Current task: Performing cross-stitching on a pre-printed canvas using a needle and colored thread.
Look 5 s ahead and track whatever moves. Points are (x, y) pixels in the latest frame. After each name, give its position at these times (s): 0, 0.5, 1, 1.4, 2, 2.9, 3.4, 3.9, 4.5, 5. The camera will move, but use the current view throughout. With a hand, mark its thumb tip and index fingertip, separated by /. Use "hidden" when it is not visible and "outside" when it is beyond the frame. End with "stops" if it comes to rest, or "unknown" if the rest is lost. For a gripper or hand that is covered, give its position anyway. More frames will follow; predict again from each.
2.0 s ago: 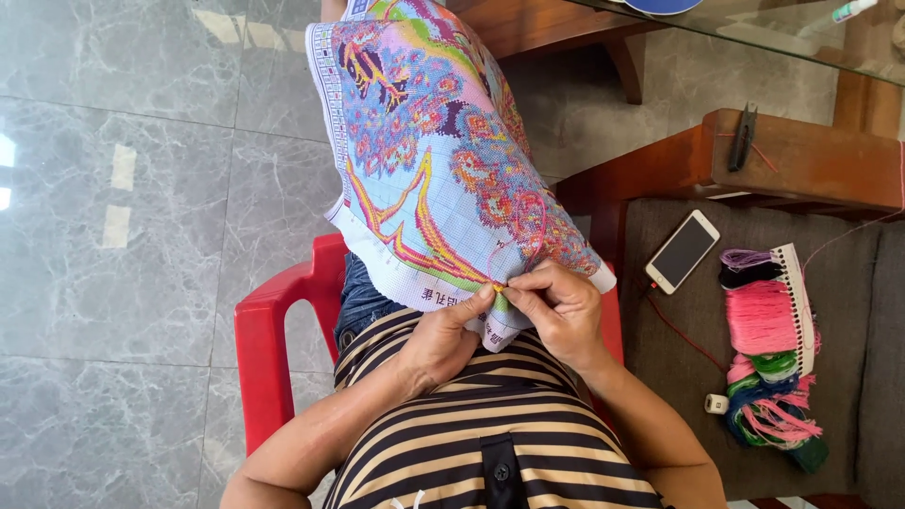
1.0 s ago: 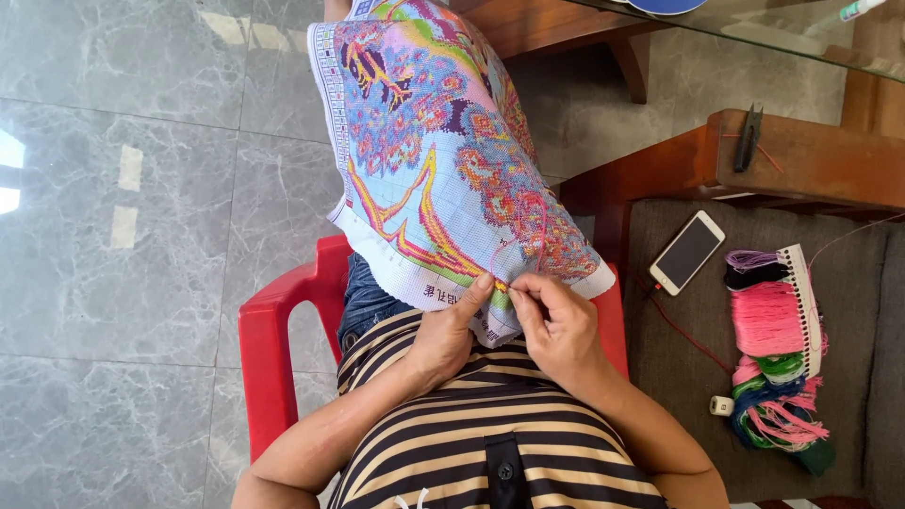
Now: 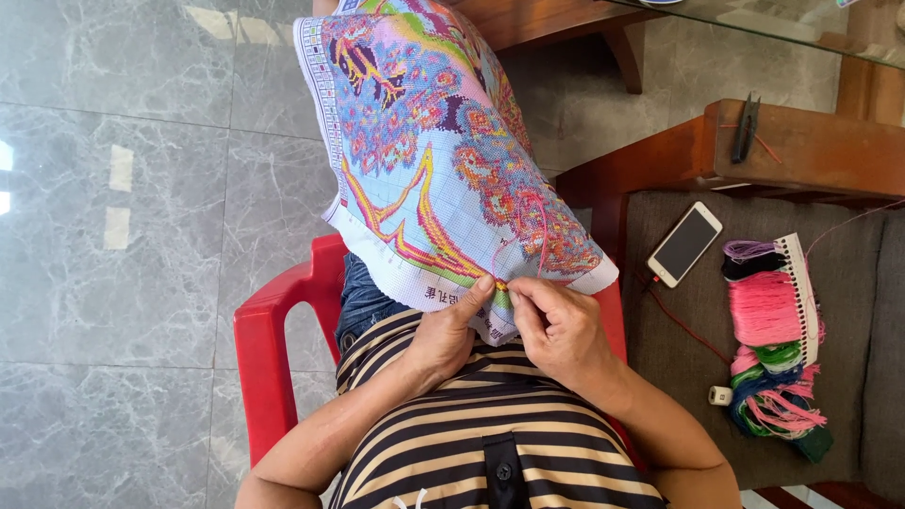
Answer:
needle with pink thread: (506, 286) (502, 285) (500, 283) (497, 282) (495, 277) (510, 287) (504, 286) (484, 286) (488, 141) (647, 90)
left hand: (495, 269)/(491, 253) (491, 273)/(504, 269) (494, 275)/(498, 264) (493, 277)/(491, 263) (491, 265)/(483, 246) (498, 285)/(488, 259) (502, 290)/(489, 260) (498, 299)/(485, 269) (493, 308)/(488, 283) (489, 303)/(487, 269)
right hand: (518, 290)/(507, 294) (515, 286)/(506, 288) (511, 285)/(503, 287) (507, 284)/(503, 285) (500, 247)/(486, 245) (546, 286)/(506, 298) (509, 287)/(510, 292) (488, 278)/(488, 282) (504, 139)/(492, 133) (766, 34)/(785, 3)

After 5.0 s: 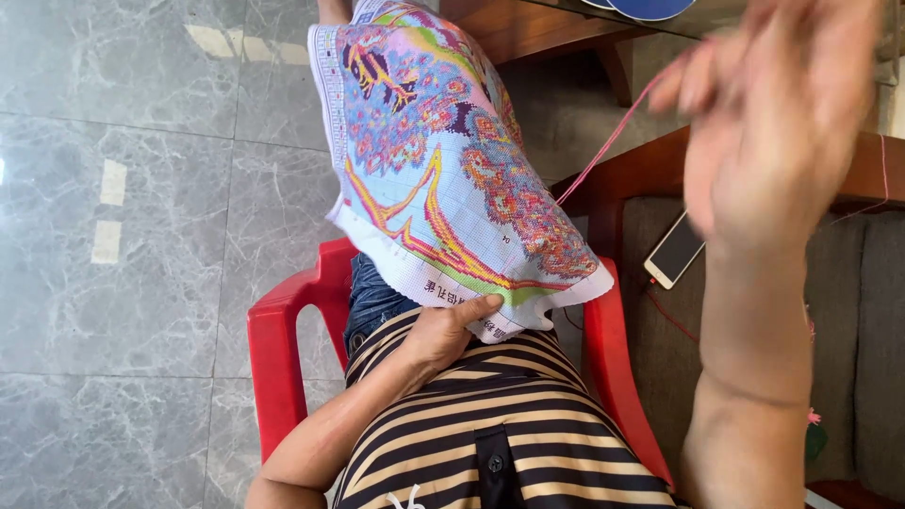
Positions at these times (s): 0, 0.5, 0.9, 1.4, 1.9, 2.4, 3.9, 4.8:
needle with pink thread: (651, 88) (509, 278) (607, 186) (585, 91) (507, 281) stops
left hand: (498, 298)/(495, 265) (491, 279)/(489, 255) (496, 283)/(491, 258) (489, 283)/(494, 269) (490, 305)/(483, 288) (485, 311)/(479, 292) (502, 287)/(493, 263) (504, 291)/(495, 268)
right hand: (756, 37)/(771, 10) (520, 284)/(513, 271) (671, 147)/(668, 142) (650, 57)/(652, 57) (516, 281)/(505, 282) (512, 280)/(503, 282) (516, 275)/(506, 281) (526, 274)/(504, 280)

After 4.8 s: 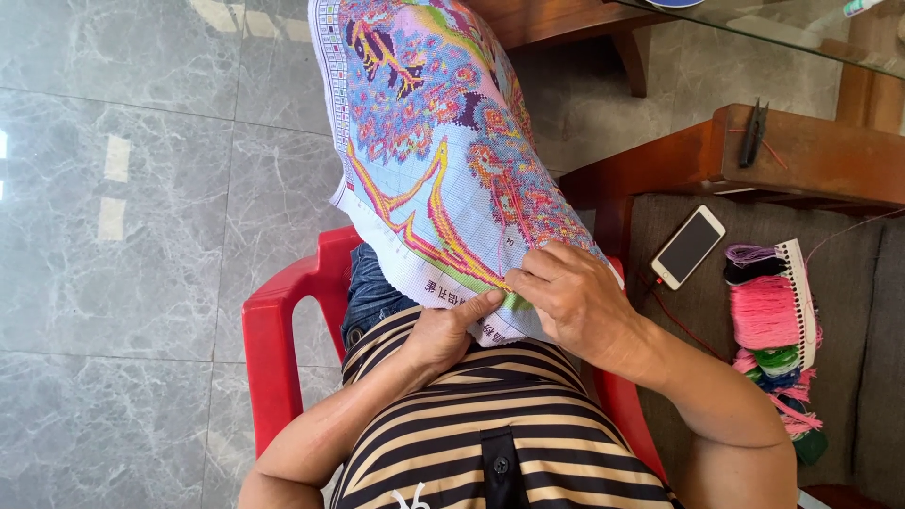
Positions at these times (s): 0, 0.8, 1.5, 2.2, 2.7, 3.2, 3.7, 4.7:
needle with pink thread: (506, 281) (505, 284) (513, 279) (511, 279) (509, 279) (505, 279) (499, 280) (758, 145)
left hand: (507, 291)/(499, 266) (510, 299)/(499, 275) (507, 267)/(499, 252) (504, 274)/(498, 259) (503, 276)/(497, 260) (502, 276)/(496, 261) (518, 285)/(504, 261) (505, 301)/(504, 270)
right hand: (532, 277)/(508, 282) (523, 294)/(513, 288) (532, 287)/(515, 284) (525, 281)/(513, 279) (524, 280)/(511, 279) (519, 278)/(507, 278) (511, 280)/(504, 277) outside/(836, 149)

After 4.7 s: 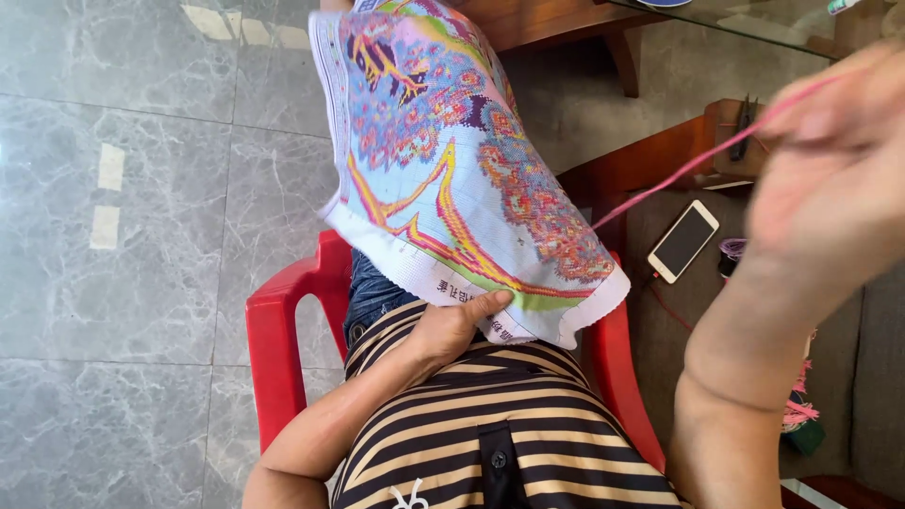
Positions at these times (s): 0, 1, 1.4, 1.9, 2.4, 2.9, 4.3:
needle with pink thread: (752, 129) (515, 277) (518, 277) (523, 272) (521, 273) (519, 272) (519, 266)
left hand: (508, 291)/(506, 262) (522, 284)/(511, 258) (526, 283)/(511, 257) (510, 264)/(502, 247) (508, 263)/(502, 248) (509, 266)/(502, 251) (519, 271)/(507, 250)
right hand: outside/(826, 130) (526, 282)/(517, 279) (530, 283)/(517, 281) (535, 278)/(524, 277) (532, 276)/(525, 278) (530, 276)/(523, 279) (525, 266)/(525, 253)

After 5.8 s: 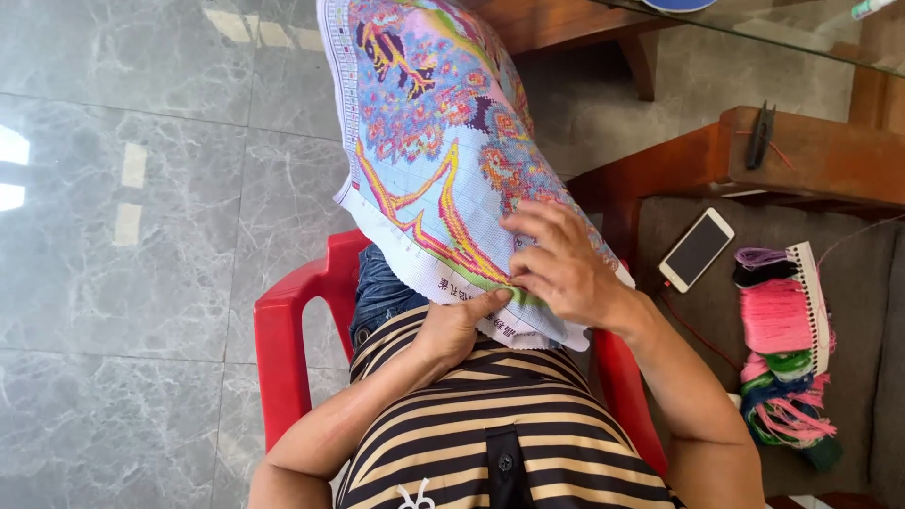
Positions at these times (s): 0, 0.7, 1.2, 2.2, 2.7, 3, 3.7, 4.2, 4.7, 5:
left hand: (520, 284)/(505, 251) (516, 287)/(500, 256) (520, 283)/(504, 253) (498, 288)/(500, 263) (517, 288)/(512, 269) (517, 287)/(510, 267) (514, 282)/(505, 261) (510, 267)/(504, 256) stops
right hand: (508, 279)/(517, 275) (511, 276)/(503, 277) (504, 248)/(506, 257) unknown

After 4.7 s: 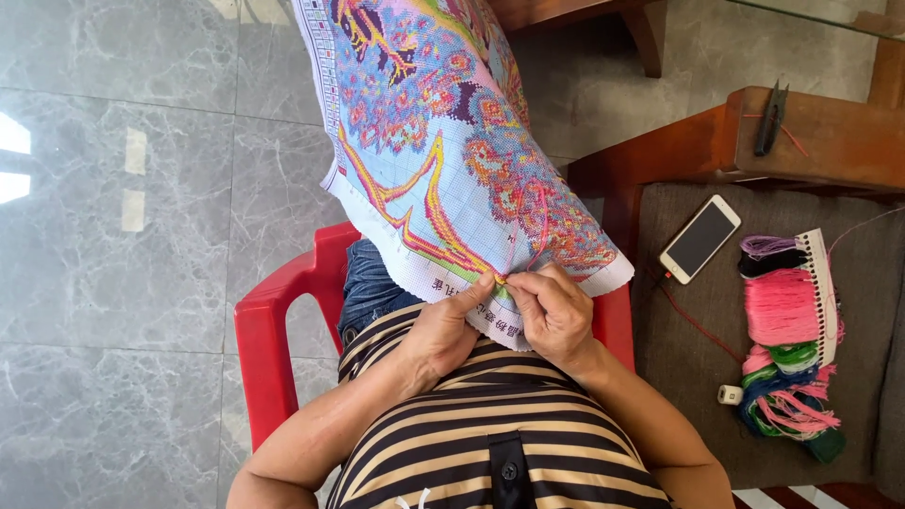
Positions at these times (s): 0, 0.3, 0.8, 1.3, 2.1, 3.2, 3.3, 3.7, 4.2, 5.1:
needle with pink thread: (505, 279) (504, 280) (496, 280) (479, 275) (592, 233) (500, 279) stops
left hand: (497, 273)/(495, 257) (497, 274)/(495, 259) (505, 284)/(495, 258) (502, 283)/(492, 259) (494, 293)/(489, 257) (501, 280)/(491, 251) (501, 281)/(491, 252) (497, 281)/(486, 253) (498, 276)/(502, 266) (496, 270)/(492, 256)
right hand: (512, 281)/(510, 282) (509, 282)/(506, 282) (499, 277)/(498, 269) (483, 264)/(481, 268) (623, 233)/(627, 221) (519, 286)/(500, 280) (519, 285)/(502, 280) (518, 290)/(504, 282) (513, 285)/(505, 284) (496, 283)/(514, 271)

